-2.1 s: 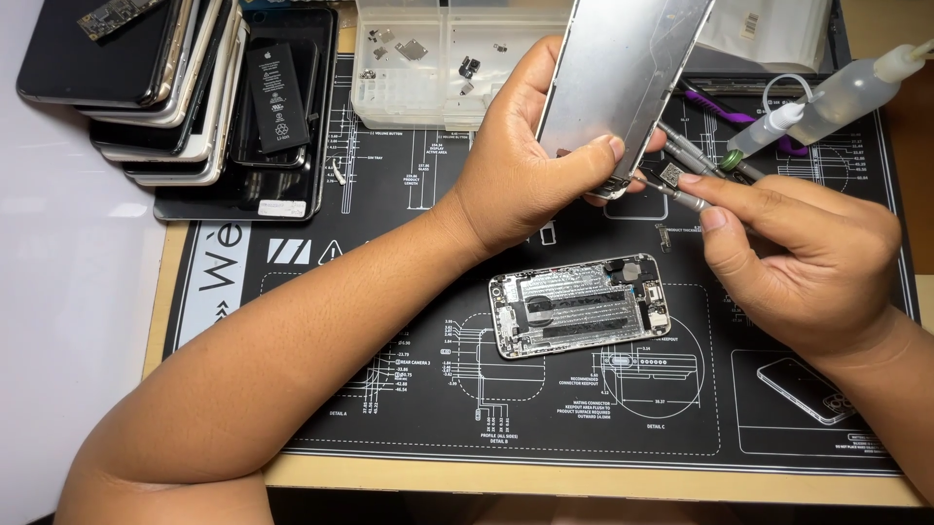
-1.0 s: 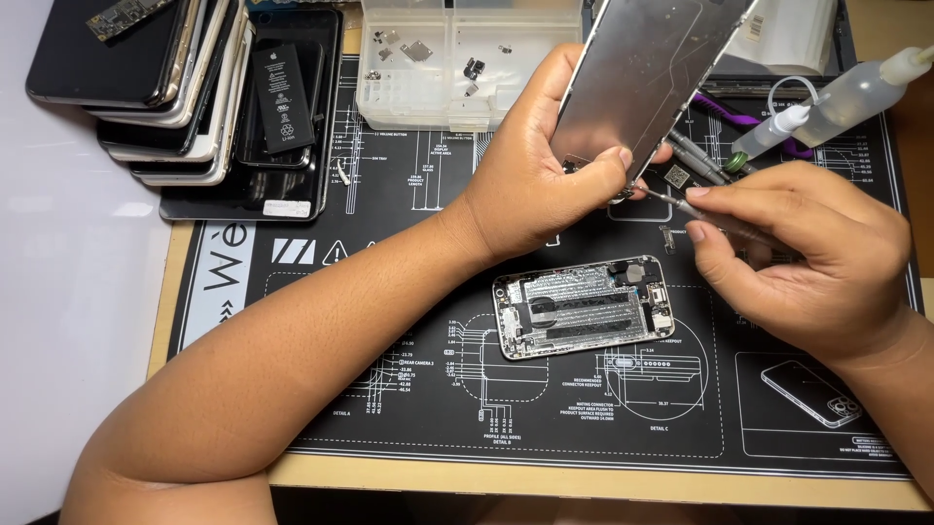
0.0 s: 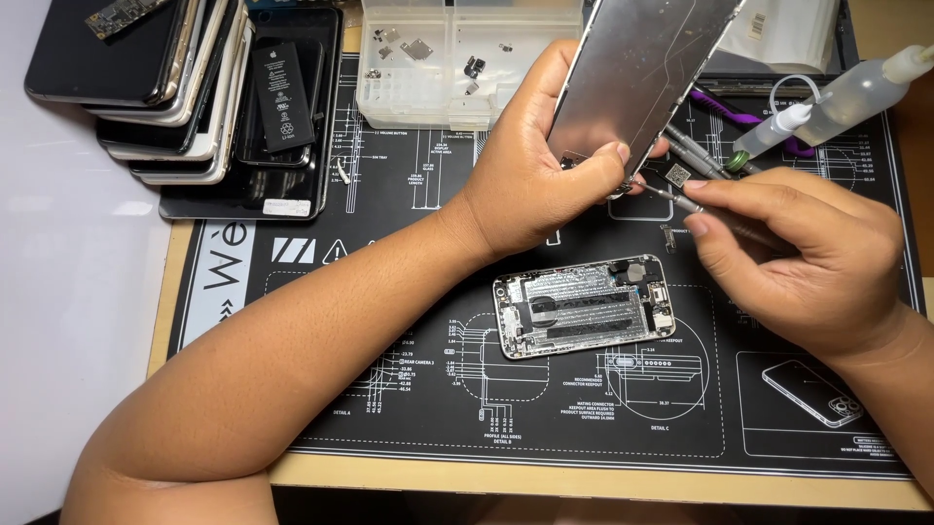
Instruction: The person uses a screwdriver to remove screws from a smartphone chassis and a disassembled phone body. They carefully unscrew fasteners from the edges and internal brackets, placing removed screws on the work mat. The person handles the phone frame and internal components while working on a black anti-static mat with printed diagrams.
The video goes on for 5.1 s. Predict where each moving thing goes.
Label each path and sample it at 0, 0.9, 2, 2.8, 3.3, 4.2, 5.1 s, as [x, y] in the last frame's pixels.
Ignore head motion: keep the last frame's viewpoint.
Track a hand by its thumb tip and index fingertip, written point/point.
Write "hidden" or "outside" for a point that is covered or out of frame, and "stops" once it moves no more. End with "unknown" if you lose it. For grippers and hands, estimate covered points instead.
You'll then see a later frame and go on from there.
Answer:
phone display assembly with metal backplate: [638, 67] [636, 67] [616, 65] [570, 48] [578, 50] [582, 57] [619, 94]
silver precision screwdriver: [730, 222] [727, 220] [724, 219] [690, 250] hidden hidden [774, 217]
left hand: [626, 150]/[627, 71] [625, 146]/[625, 73] [614, 134]/[610, 54] [588, 100]/[566, 39] [595, 106]/[574, 39] [598, 113]/[582, 47] [639, 146]/[630, 72]
right hand: [694, 210]/[698, 189] [700, 211]/[697, 187] [687, 202]/[693, 193] [672, 241]/[643, 228] [669, 281]/[623, 230] [668, 288]/[619, 227] [747, 205]/[744, 173]

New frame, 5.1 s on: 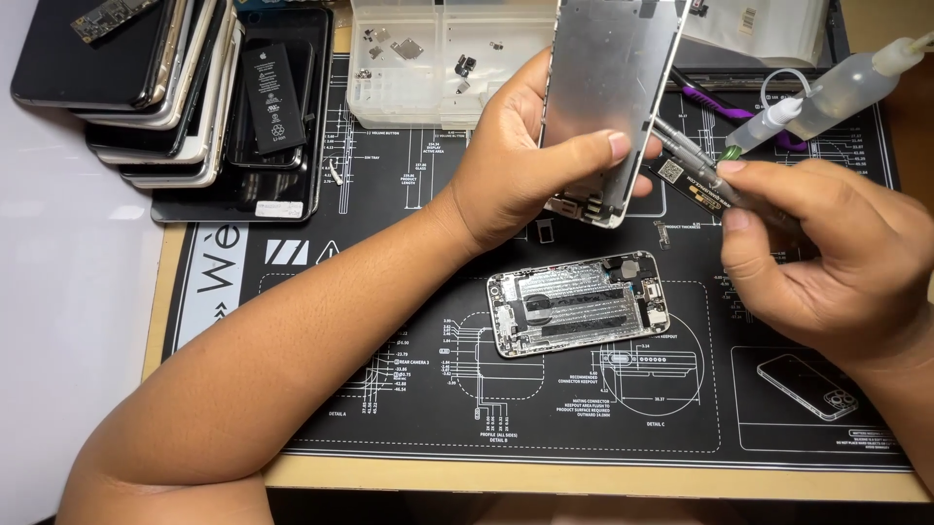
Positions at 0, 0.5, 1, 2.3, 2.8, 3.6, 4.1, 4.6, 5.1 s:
phone display assembly with metal backplate: [609, 90] [614, 123] [608, 132] [605, 130] [602, 128] [600, 126] [566, 85] [523, 55] [530, 60]
silver precision screwdriver: [766, 211] [754, 216] [744, 216] [730, 212] [725, 208] [726, 207] [733, 204] [696, 234] [694, 239]
left hand: [629, 142]/[620, 68] [643, 171]/[647, 107] [638, 174]/[644, 96] [628, 171]/[637, 95] [622, 165]/[630, 87] [623, 164]/[625, 87] [601, 115]/[584, 41] [567, 78]/[529, 29] [573, 79]/[538, 27]
right hand: [739, 200]/[735, 168] [734, 199]/[728, 165] [733, 199]/[721, 164] [691, 205]/[702, 182] [708, 193]/[705, 175] [689, 200]/[706, 179] [694, 192]/[711, 172] [687, 221]/[661, 215] [685, 228]/[658, 215]

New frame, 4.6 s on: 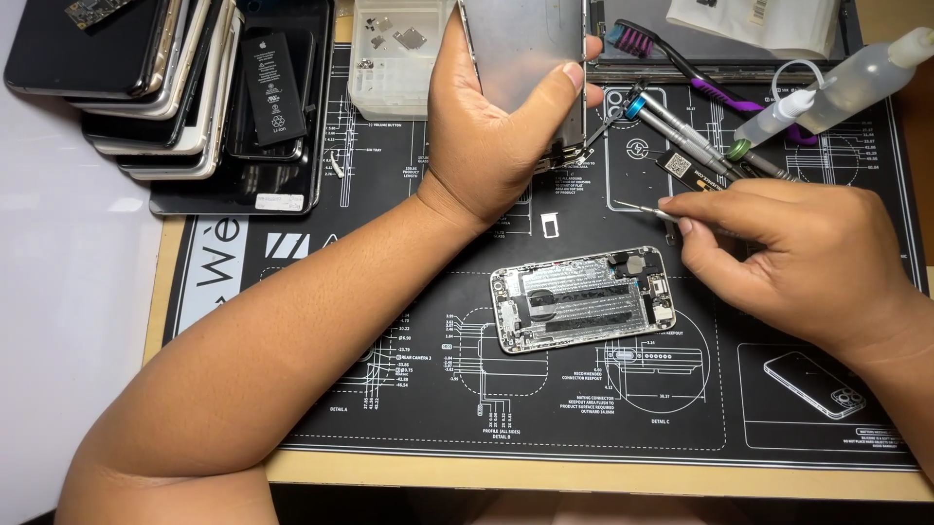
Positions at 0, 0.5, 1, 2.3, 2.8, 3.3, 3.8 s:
phone display assembly with metal backplate: [528, 44] [536, 49] [536, 47] [590, 156] [589, 170] [587, 177] [582, 180]
silver precision screwdriver: [703, 229] [701, 234] hidden [787, 191] [771, 202] [757, 205] [745, 203]
left hand: [574, 68]/[535, 17] [580, 69]/[545, 15] [580, 72]/[548, 17] [622, 159]/[673, 57] [649, 147]/[683, 92] [646, 154]/[679, 104] [650, 159]/[676, 119]
right hand: [694, 216]/[668, 209] [692, 223]/[664, 209] [669, 271]/[630, 208] [762, 179]/[755, 143] [746, 184]/[738, 153] [742, 185]/[732, 158] [730, 194]/[719, 161]

